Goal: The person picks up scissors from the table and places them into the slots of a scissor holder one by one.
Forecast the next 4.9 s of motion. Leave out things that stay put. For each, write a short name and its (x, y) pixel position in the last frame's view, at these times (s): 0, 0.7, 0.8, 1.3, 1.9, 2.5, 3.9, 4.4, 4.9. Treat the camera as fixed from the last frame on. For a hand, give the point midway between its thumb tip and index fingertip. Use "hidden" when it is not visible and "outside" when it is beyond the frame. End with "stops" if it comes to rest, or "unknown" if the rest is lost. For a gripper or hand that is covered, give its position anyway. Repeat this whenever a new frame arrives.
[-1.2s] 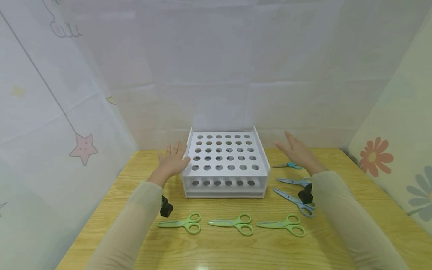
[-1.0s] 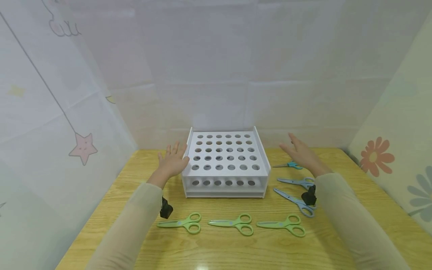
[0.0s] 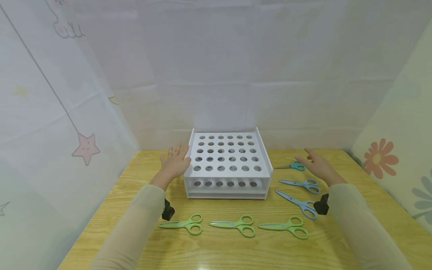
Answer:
right hand: (307, 153) (311, 167) (311, 169) (312, 177) (315, 181) (317, 185) stops

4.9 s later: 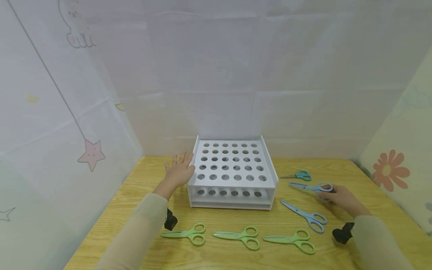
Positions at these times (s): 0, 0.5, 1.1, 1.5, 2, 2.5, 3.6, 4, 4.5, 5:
light blue scissors: (313, 188) (313, 177) (310, 159) (305, 153) (298, 147) (288, 144) (274, 150) (272, 154) (269, 156) (266, 158)
right hand: (325, 193) (325, 181) (322, 165) (317, 158) (310, 152) (300, 147) (285, 150) (283, 153) (278, 155) (275, 156)

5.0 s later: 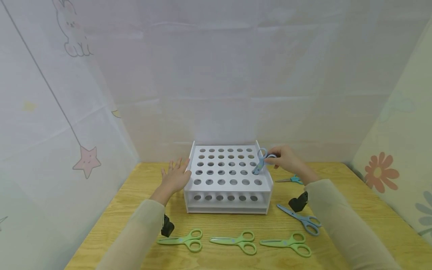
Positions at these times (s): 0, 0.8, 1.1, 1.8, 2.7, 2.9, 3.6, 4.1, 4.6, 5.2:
light blue scissors: (262, 162) (258, 165) (257, 167) stops
right hand: (270, 160) (266, 162) (265, 163) (265, 165) (271, 159) (274, 158) (288, 159) (294, 161) (298, 163) (301, 166)

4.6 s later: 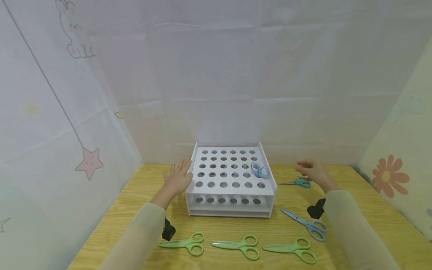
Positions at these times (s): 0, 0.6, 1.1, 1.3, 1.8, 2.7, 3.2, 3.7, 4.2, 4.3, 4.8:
right hand: (302, 166) (306, 169) (308, 174) (310, 176) (313, 179) (315, 182) (313, 182) (313, 183) (313, 184) stops

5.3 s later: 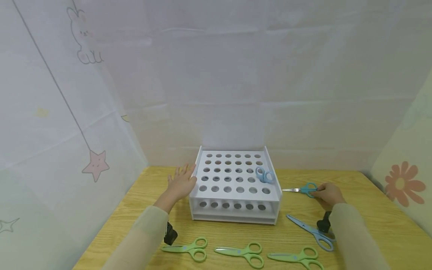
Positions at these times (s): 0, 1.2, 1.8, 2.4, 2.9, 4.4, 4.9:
small teal-handled scissors: (302, 190) (310, 179) (311, 167) (310, 158) (304, 151) (282, 144) (273, 146)
right hand: (321, 196) (331, 180) (331, 169) (330, 158) (325, 150) (301, 141) (291, 142)

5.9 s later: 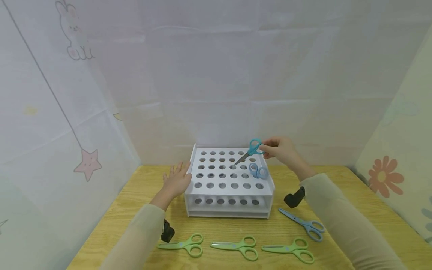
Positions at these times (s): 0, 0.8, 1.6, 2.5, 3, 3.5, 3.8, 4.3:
small teal-handled scissors: (250, 152) (244, 161) (241, 166) (237, 171) (236, 172) stops
right hand: (265, 147) (257, 155) (251, 160) (245, 167) (244, 168) (243, 170) stops

